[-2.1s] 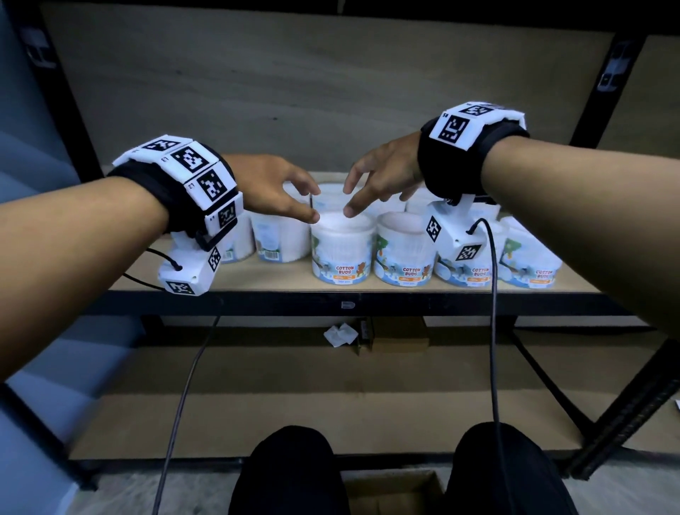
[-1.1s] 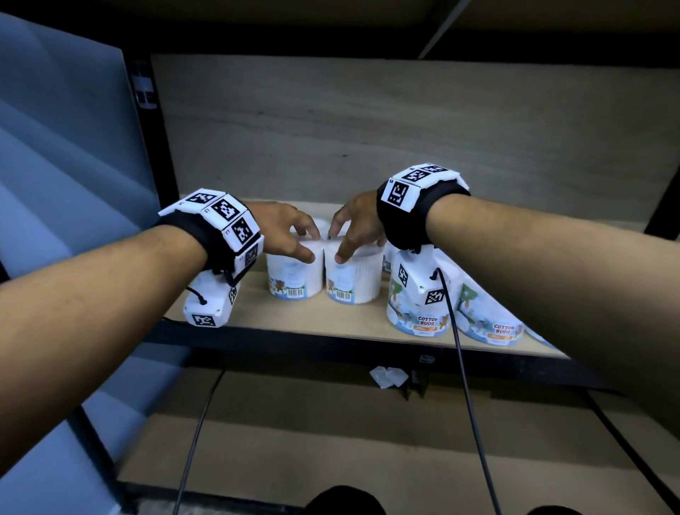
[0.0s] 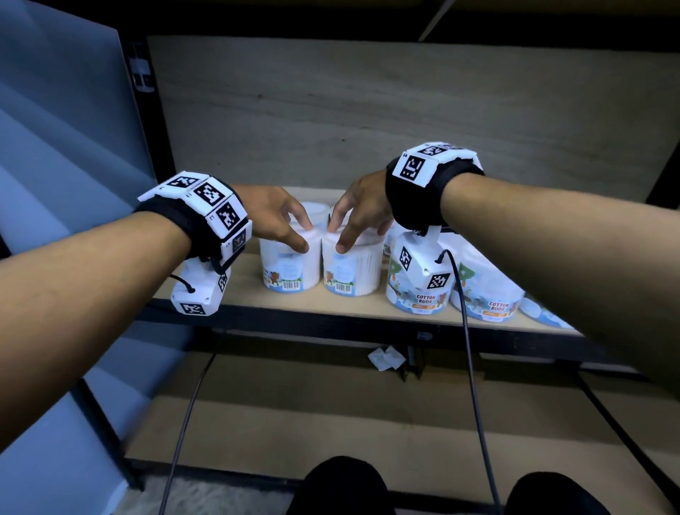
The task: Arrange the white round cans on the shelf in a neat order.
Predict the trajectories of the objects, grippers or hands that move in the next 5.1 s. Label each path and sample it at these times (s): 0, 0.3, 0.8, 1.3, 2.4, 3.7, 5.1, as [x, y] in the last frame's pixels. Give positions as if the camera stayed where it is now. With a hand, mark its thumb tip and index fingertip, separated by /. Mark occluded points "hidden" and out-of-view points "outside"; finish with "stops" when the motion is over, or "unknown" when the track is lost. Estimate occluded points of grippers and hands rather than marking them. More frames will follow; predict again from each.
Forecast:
white cotton buds can: [353, 264] [350, 270] [352, 269] [355, 272] [355, 272] [374, 292] [374, 292]
left hand: [314, 252]/[312, 235] [306, 253]/[307, 236] [291, 260]/[310, 241] [308, 253]/[308, 239] [297, 258]/[307, 244] [301, 256]/[310, 243] [521, 213]/[516, 197]
right hand: [337, 250]/[332, 235] [334, 259]/[329, 241] [325, 259]/[344, 238] [352, 259]/[338, 242] [345, 255]/[347, 238] [366, 246]/[365, 228] [549, 217]/[546, 201]

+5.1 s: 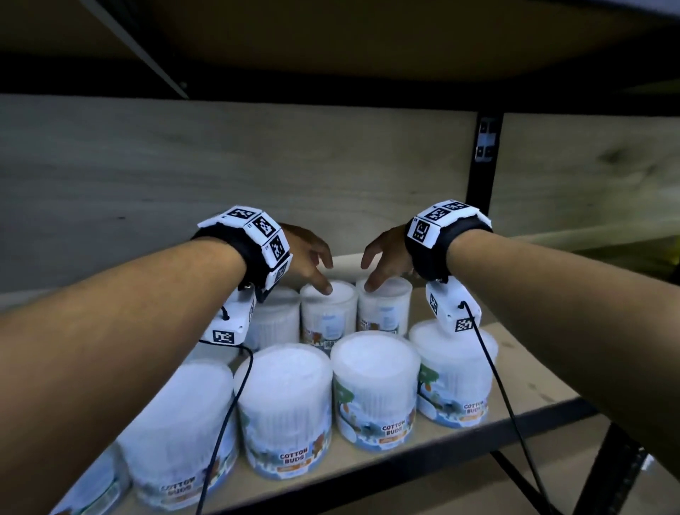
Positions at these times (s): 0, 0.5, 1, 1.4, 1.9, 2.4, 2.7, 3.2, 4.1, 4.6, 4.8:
white cotton buds can: [384, 306] [382, 306] [386, 306] [382, 303] [381, 304] [380, 304] [383, 307] [391, 311] [406, 316] [409, 317] [401, 314]
left hand: [333, 287]/[332, 264] [335, 312]/[345, 281] [348, 309]/[344, 283] [346, 306]/[323, 293] [361, 305]/[313, 286] [354, 295]/[332, 281] [354, 302]/[333, 283] [359, 306]/[338, 287] [369, 317]/[351, 301] [356, 312]/[344, 301] [331, 306]/[322, 292]
right hand: [365, 286]/[364, 263] [365, 294]/[366, 276] [382, 293]/[365, 275] [389, 295]/[361, 281] [386, 296]/[360, 283] [377, 293]/[363, 274] [384, 299]/[365, 270] [395, 307]/[373, 286] [411, 315]/[396, 297] [390, 307]/[378, 289] [362, 301]/[358, 283]

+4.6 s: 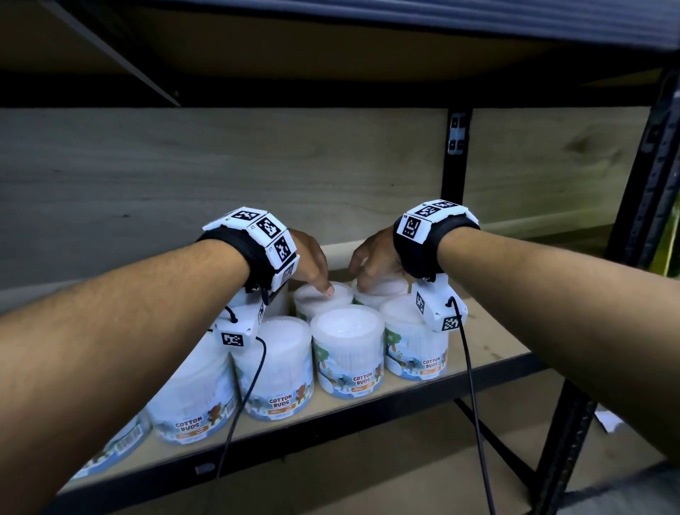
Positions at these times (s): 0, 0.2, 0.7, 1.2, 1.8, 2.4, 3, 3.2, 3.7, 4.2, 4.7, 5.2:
white cotton buds can: [276, 304] [276, 304] [276, 304] [261, 301] [261, 301] [256, 300] [258, 300] [259, 300] [262, 301] [262, 301] [263, 304] [263, 307]
left hand: [334, 289]/[324, 282] [312, 285]/[305, 274] [229, 291]/[230, 267] [203, 310]/[225, 278] [209, 306]/[224, 283] [236, 296]/[188, 290] [198, 311]/[222, 290] [204, 306]/[216, 285] [233, 299]/[195, 298] [231, 303]/[199, 299] [222, 310]/[201, 292] [226, 317]/[203, 308]
right hand: [362, 283]/[353, 270] [338, 279]/[335, 266] [254, 277]/[268, 259] [240, 293]/[256, 272] [244, 295]/[243, 280] [269, 292]/[234, 288] [238, 293]/[245, 277] [240, 294]/[244, 277] [261, 294]/[245, 280] [263, 295]/[246, 282] [261, 304]/[246, 290] [254, 303]/[242, 298]

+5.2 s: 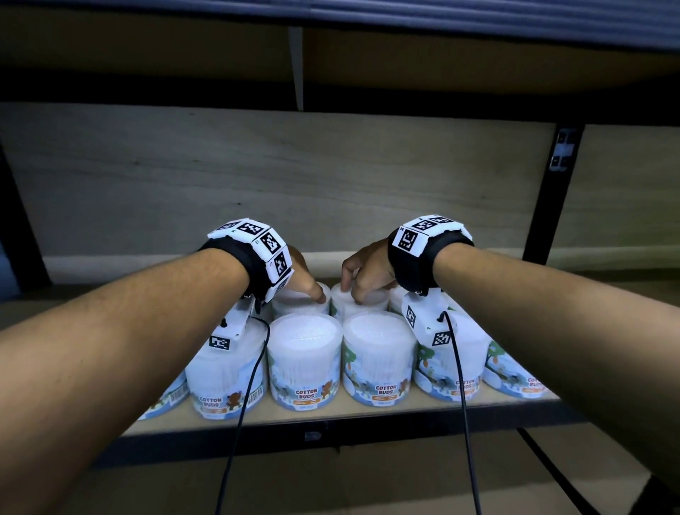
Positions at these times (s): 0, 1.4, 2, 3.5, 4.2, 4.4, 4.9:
white cotton buds can: [300, 301] [278, 309] stops
white cotton buds can: [359, 301] [319, 300] [319, 300] [319, 300] [319, 300] [319, 300] hidden
white cotton buds can: [263, 306] [263, 306] [247, 298] [250, 297] [250, 298] stops
left hand: [332, 304]/[303, 293] [204, 280]/[211, 254] [162, 300]/[206, 269] [196, 290]/[202, 269] [189, 288]/[210, 266] [188, 289]/[208, 267] [187, 291]/[201, 277]
right hand: [359, 295]/[345, 289] [246, 273]/[267, 258] [204, 297]/[230, 277] [233, 289]/[228, 272] [234, 289]/[229, 272] [232, 290]/[227, 273] [226, 300]/[222, 282]

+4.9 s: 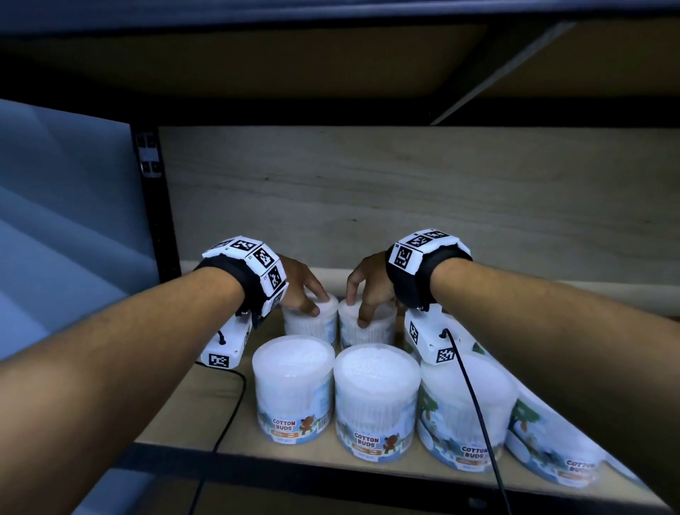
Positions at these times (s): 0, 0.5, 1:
left hand: [319, 309]/[327, 294] [307, 308]/[328, 310] [299, 317]/[328, 316]
right hand: [360, 323]/[351, 302] [361, 312]/[351, 313] [368, 315]/[348, 319]

